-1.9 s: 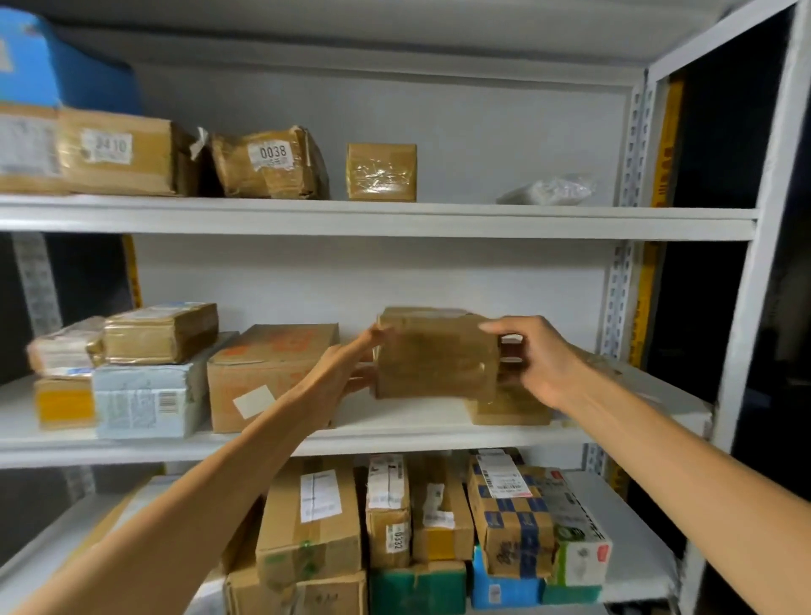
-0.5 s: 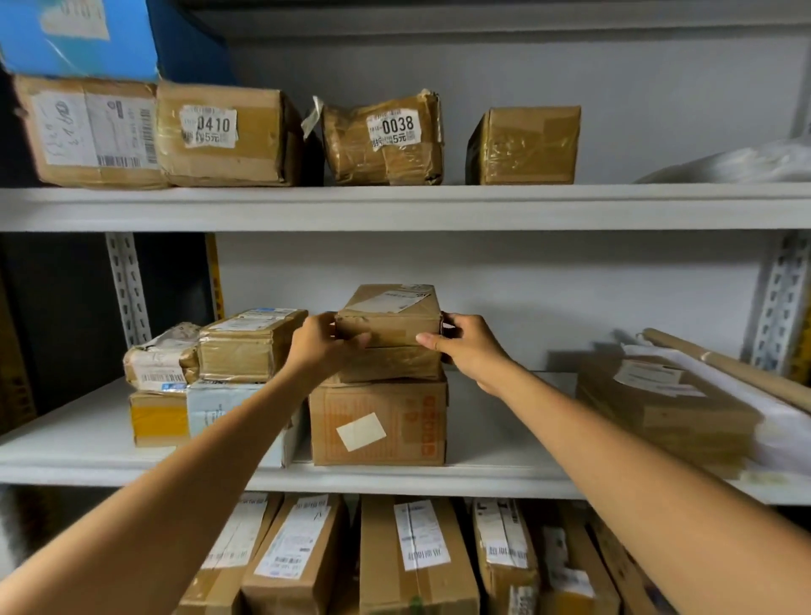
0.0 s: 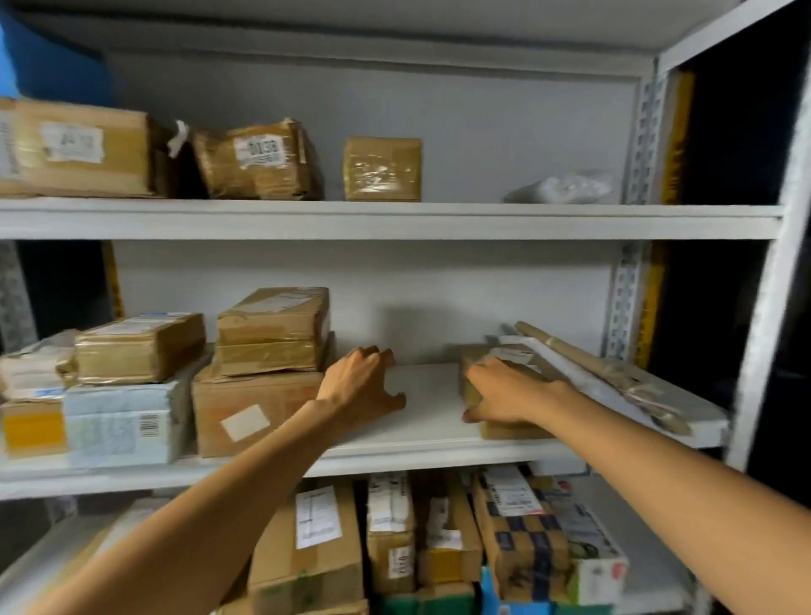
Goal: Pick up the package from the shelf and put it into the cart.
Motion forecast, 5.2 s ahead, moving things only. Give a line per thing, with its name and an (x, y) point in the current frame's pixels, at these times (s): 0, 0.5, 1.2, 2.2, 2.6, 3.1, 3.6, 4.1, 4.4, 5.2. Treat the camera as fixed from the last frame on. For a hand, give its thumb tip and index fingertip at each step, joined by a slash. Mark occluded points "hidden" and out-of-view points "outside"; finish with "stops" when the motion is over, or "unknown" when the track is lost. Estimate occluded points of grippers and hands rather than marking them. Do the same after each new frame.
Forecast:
brown box with diagonal label: (509, 384) (509, 384) (499, 389) (455, 390) (467, 402) (554, 479) outside hidden hidden hidden
left hand: (407, 389)/(396, 353) (509, 401)/(495, 371) (496, 387)/(481, 370) (442, 416)/(420, 382) (444, 449)/(422, 388) (502, 544)/(510, 443) outside unknown
right hand: (464, 416)/(481, 397) (553, 416)/(557, 392) (525, 402)/(527, 382) (484, 418)/(486, 376) (490, 458)/(492, 399) (567, 578)/(608, 474) unknown

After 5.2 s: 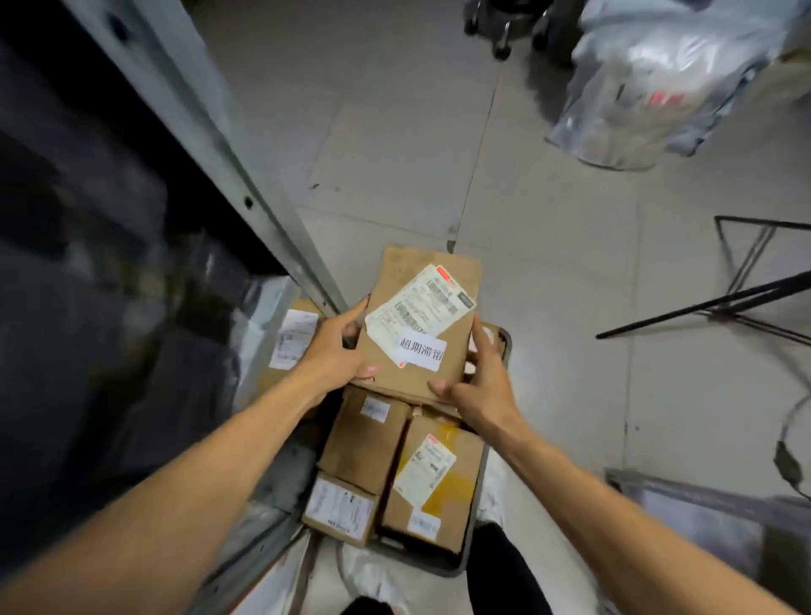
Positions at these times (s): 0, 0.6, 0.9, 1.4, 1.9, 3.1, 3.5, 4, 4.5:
brown box with diagonal label: (419, 325) (402, 349) (404, 347) (408, 361) stops
left hand: (368, 375)/(372, 297) (370, 384)/(372, 332) (379, 373)/(370, 327) (423, 413)/(427, 348) unknown
right hand: (432, 389)/(463, 311) (411, 387)/(435, 338) (414, 388)/(433, 342) (490, 407)/(487, 360) unknown

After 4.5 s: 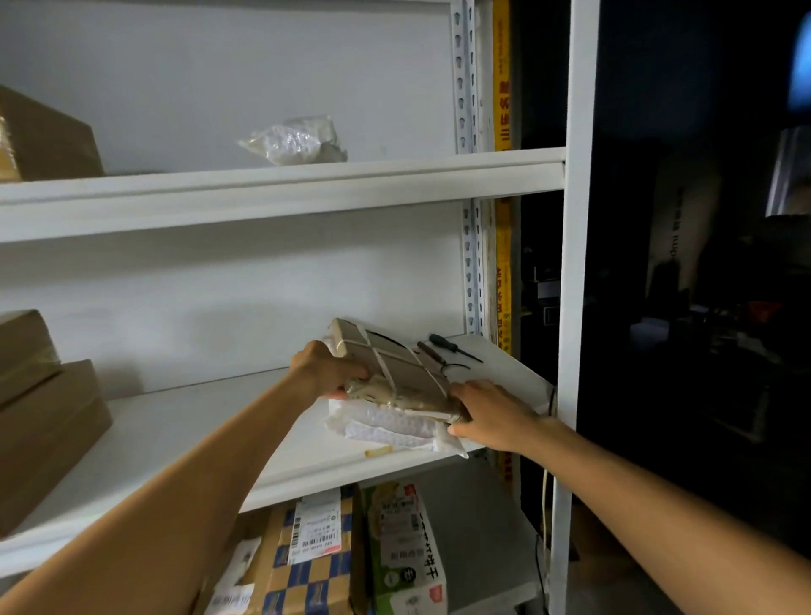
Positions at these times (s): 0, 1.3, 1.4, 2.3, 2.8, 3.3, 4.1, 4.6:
flat brown parcel tied with straps: (390, 372) (490, 320) (492, 313) (409, 362) outside hidden hidden hidden
left hand: (368, 372)/(345, 373) (460, 373)/(457, 385) (464, 369)/(460, 376) (323, 430)/(317, 341) (459, 611)/(482, 470) unknown
right hand: (447, 424)/(444, 402) (525, 296)/(543, 285) (534, 293)/(552, 278) (444, 440)/(474, 364) outside unknown

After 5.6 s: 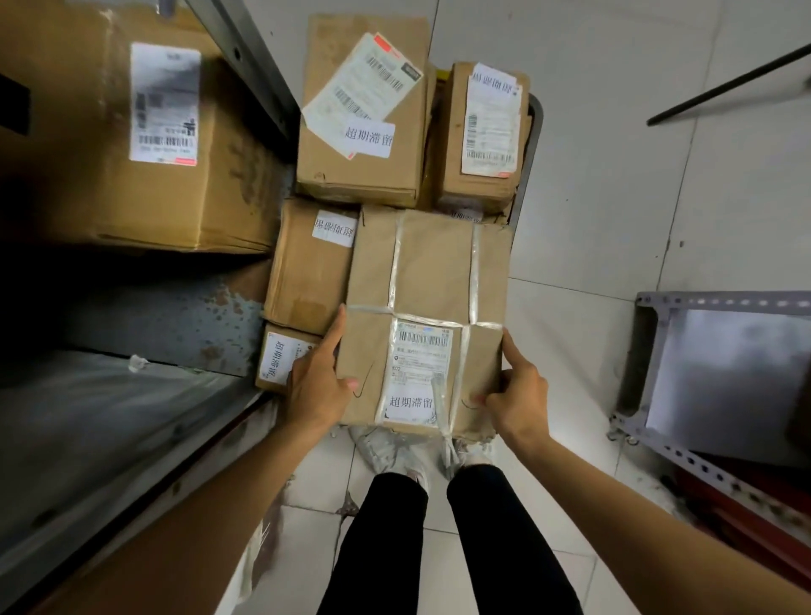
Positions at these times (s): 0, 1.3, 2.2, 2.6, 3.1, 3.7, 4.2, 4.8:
flat brown parcel tied with straps: (424, 321) (446, 417) stops

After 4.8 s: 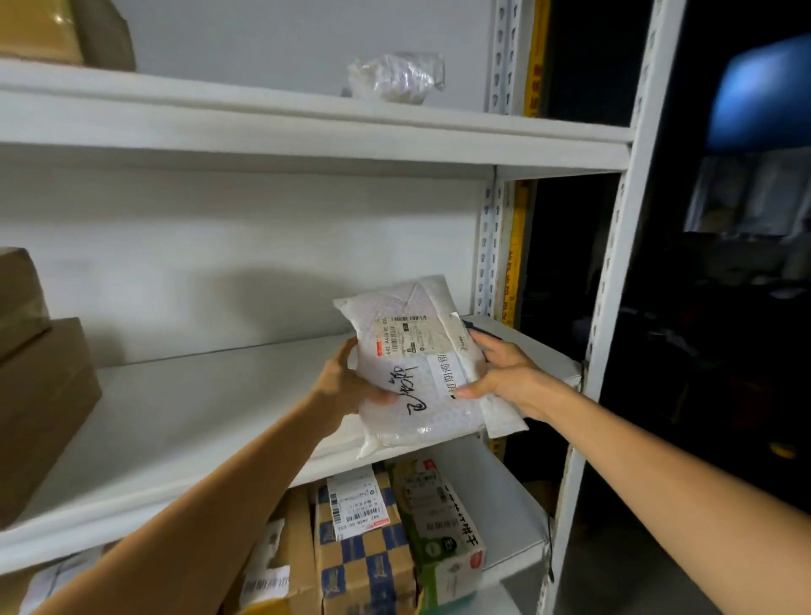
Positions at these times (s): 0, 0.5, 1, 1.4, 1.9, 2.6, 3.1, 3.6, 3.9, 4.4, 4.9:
white bubble mailer: (418, 364) (531, 452) hidden hidden hidden hidden hidden hidden hidden hidden hidden
left hand: (397, 405)/(371, 340) (463, 508)/(477, 385) outside unknown
right hand: (458, 405)/(452, 333) (553, 575)/(627, 438) unknown

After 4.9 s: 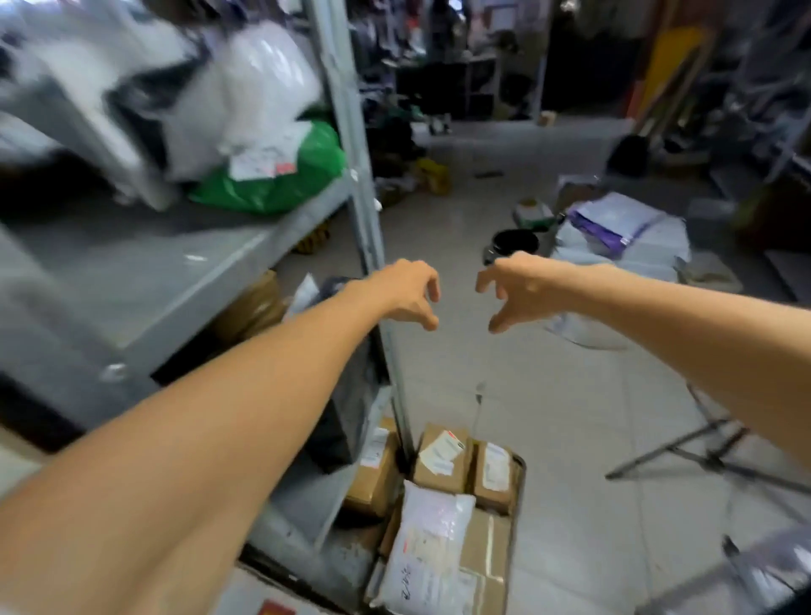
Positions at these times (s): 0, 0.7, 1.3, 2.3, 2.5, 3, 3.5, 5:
left hand: (438, 328)/(436, 302) outside unknown
right hand: (486, 331)/(474, 288) outside unknown

